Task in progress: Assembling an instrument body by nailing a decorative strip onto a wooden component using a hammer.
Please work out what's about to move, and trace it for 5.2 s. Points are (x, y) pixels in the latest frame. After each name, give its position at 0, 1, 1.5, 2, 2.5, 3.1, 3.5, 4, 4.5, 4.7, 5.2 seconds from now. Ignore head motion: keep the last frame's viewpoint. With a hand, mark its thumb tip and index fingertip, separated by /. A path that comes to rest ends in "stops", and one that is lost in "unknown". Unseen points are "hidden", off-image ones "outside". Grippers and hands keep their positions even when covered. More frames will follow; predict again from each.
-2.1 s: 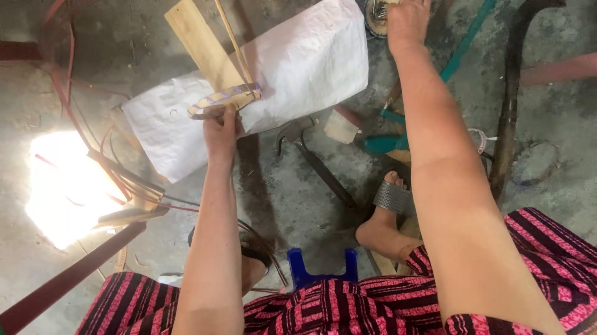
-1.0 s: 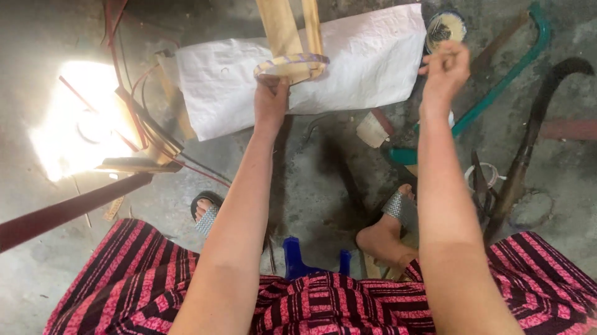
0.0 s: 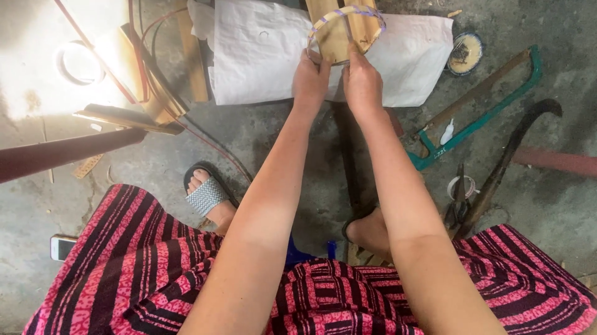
flat pale bamboo slat: (329, 28) (330, 34) (332, 37) (333, 37) (332, 40) stops
left hand: (328, 57)/(320, 61) (326, 56)/(320, 57) (327, 57)/(321, 57) (327, 59)/(322, 54) (332, 60)/(322, 61) (332, 61)/(326, 59) (331, 61)/(325, 59) (329, 62)/(319, 52) (318, 57)/(319, 59) (319, 55)/(321, 46) (334, 76)/(332, 62)
right hand: (348, 67)/(353, 40) (347, 65)/(348, 46) (347, 68)/(349, 48) (347, 66)/(345, 49) (346, 66)/(344, 47) (351, 61)/(353, 60) (345, 58)/(348, 55) (343, 61)/(343, 65) stops

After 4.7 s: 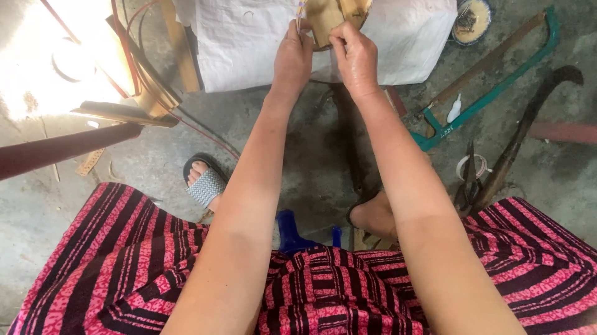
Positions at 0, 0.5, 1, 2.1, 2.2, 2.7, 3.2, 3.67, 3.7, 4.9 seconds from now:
purple-striped hoop with attached bamboo slat: (338, 15) (334, 18) (334, 21) (330, 24) (330, 23) (328, 22) (334, 15) (339, 7) (338, 8) (332, 14)
flat pale bamboo slat: (325, 20) (321, 21) (326, 23) (325, 26) (325, 26) (324, 24) (324, 14) (325, 7) (326, 8) (327, 18)
claw hammer: (352, 141) (352, 141) (352, 141) (352, 141) (352, 141) (352, 141) (370, 134) (352, 83) (352, 80) (371, 83)
left hand: (307, 35)/(309, 24) (324, 56)/(322, 42) (329, 43)/(327, 49) (327, 47)/(328, 50) (327, 47)/(326, 50) (327, 49)/(324, 51) (329, 47)/(323, 55) (326, 50)/(324, 54) (326, 50)/(324, 53) (332, 46)/(331, 51)
right hand: (334, 38)/(334, 40) (335, 41)/(332, 41) (365, 38)/(351, 28) (348, 34)/(358, 35) (349, 34)/(354, 30) (337, 129)/(351, 116) (366, 124)/(375, 109) (343, 81)/(361, 52) (344, 79)/(361, 51) (362, 83)/(380, 62)

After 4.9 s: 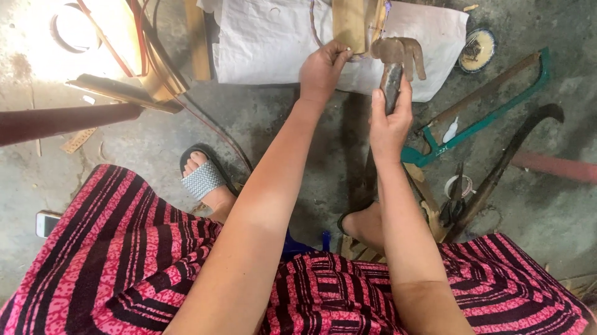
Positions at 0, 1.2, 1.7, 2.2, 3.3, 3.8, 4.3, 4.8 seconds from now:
purple-striped hoop with attached bamboo slat: (354, 20) (325, 14) (335, 23) (350, 23) (361, 19) (421, 31) (437, 52) (405, 47)
flat pale bamboo slat: (349, 24) (342, 13) (340, 17) (348, 21) (360, 27) (362, 52) (225, 5) (318, 85)
claw hammer: (390, 93) (357, 138) stops
small metal nail: (349, 49) (337, 21) (338, 25) (338, 32) (347, 52) hidden hidden hidden
left hand: (350, 52)/(348, 57) (338, 19)/(337, 25) (324, 19)/(316, 4) (333, 28)/(329, 4) (346, 52)/(342, 29) (302, 91)/(318, 60) (219, 73)/(215, 45) (270, 117)/(281, 96)
right hand: (379, 92)/(398, 74) (360, 20)/(370, 7) (355, 35)/(356, 28) (368, 34)/(369, 28) (382, 44)/(381, 32) (439, 55)/(437, 43) (458, 81)/(457, 69) (433, 71)/(434, 54)

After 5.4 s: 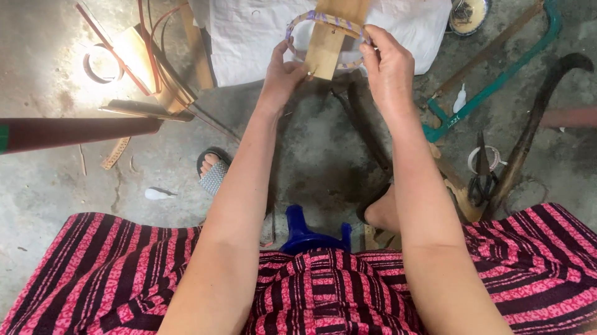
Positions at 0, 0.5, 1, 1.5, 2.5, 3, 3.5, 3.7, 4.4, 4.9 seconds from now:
purple-striped hoop with attached bamboo slat: (330, 37) (340, 6) (329, 14) (339, 18) (334, 54) (304, 61) (323, 69) (324, 68) (323, 14) (321, 12)
flat pale bamboo slat: (326, 39) (334, 19) (324, 22) (334, 27) (345, 55) (329, 31) (334, 41) (334, 38) (324, 23) (326, 14)
small metal nail: (312, 72) (320, 38) (317, 40) (319, 51) hidden hidden hidden hidden (317, 37) (316, 38)
left hand: (311, 62)/(293, 41) (317, 30)/(313, 16) (312, 33)/(299, 22) (317, 41)/(300, 25) (316, 74)/(317, 58) (301, 77)/(300, 67) (299, 78)/(301, 69) (300, 77)/(301, 68) (309, 31)/(307, 26) (310, 34)/(308, 41)
right hand: (366, 44)/(364, 28) (373, 9)/outside (361, 22)/(360, 5) (372, 25)/(370, 10) (345, 41)/(324, 24) (318, 65)/(301, 55) (353, 71)/(363, 52) (351, 76)/(350, 65) (353, 14)/outside (331, 39)/(328, 29)

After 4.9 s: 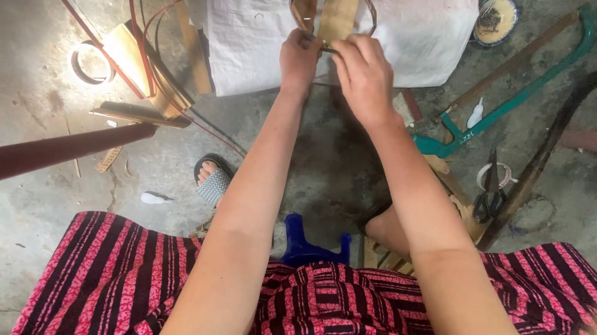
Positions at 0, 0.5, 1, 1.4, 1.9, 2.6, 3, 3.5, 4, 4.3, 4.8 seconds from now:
purple-striped hoop with attached bamboo slat: (332, 17) (340, 17) (346, 17) (345, 22) (350, 24) (355, 25) (357, 27) (354, 30) stops
flat pale bamboo slat: (338, 19) (342, 15) (343, 17) (343, 22) (345, 24) (348, 25) (346, 27) (344, 28) stops
small metal nail: (325, 42) (331, 40) (339, 38) (339, 44) (339, 50) (342, 48) (344, 47) hidden hidden hidden hidden
left hand: (319, 37)/(316, 44) (320, 11)/(306, 4) (309, 18)/(318, 12) (308, 16)/(314, 16) (310, 14)/(315, 19) (338, 57)/(339, 38) (338, 49)/(339, 45) (340, 51)/(343, 39) (335, 56)/(341, 41) (340, 54)/(337, 46) (340, 55)/(339, 47)
right hand: (342, 52)/(339, 40) (330, 54)/(327, 40) (341, 43)/(338, 36) (342, 43)/(343, 46) (349, 44)/(348, 47) (352, 46)/(347, 44) (354, 51)/(350, 43) (351, 37)/(356, 43) (348, 39)/(352, 46) stops

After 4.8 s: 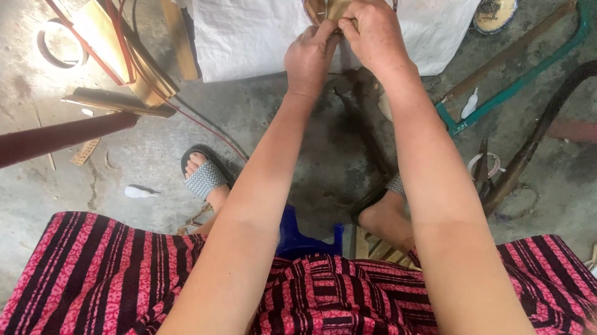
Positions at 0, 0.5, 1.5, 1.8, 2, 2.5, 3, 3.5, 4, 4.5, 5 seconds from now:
purple-striped hoop with attached bamboo slat: (347, 9) (351, 8) (347, 10) (344, 10) (341, 10) (336, 9) (331, 8) stops
left hand: (332, 35)/(332, 26) (318, 44)/(328, 37) (334, 28)/(329, 34) (335, 29)/(329, 32) (333, 29)/(327, 34) (331, 22)/(327, 25) (331, 26)/(328, 31) (327, 34)/(326, 35) (325, 37)/(323, 37) (327, 27)/(323, 29) (328, 27)/(321, 34)
right hand: (341, 19)/(349, 28) (344, 22)/(349, 29) (366, 33)/(358, 10) (356, 96)/(364, 83) (353, 61)/(365, 46) (361, 25)/(360, 23) (361, 21)/(360, 18) (349, 28)/(355, 17) (348, 29)/(351, 21) (349, 32)/(354, 24) (350, 33)/(358, 26)

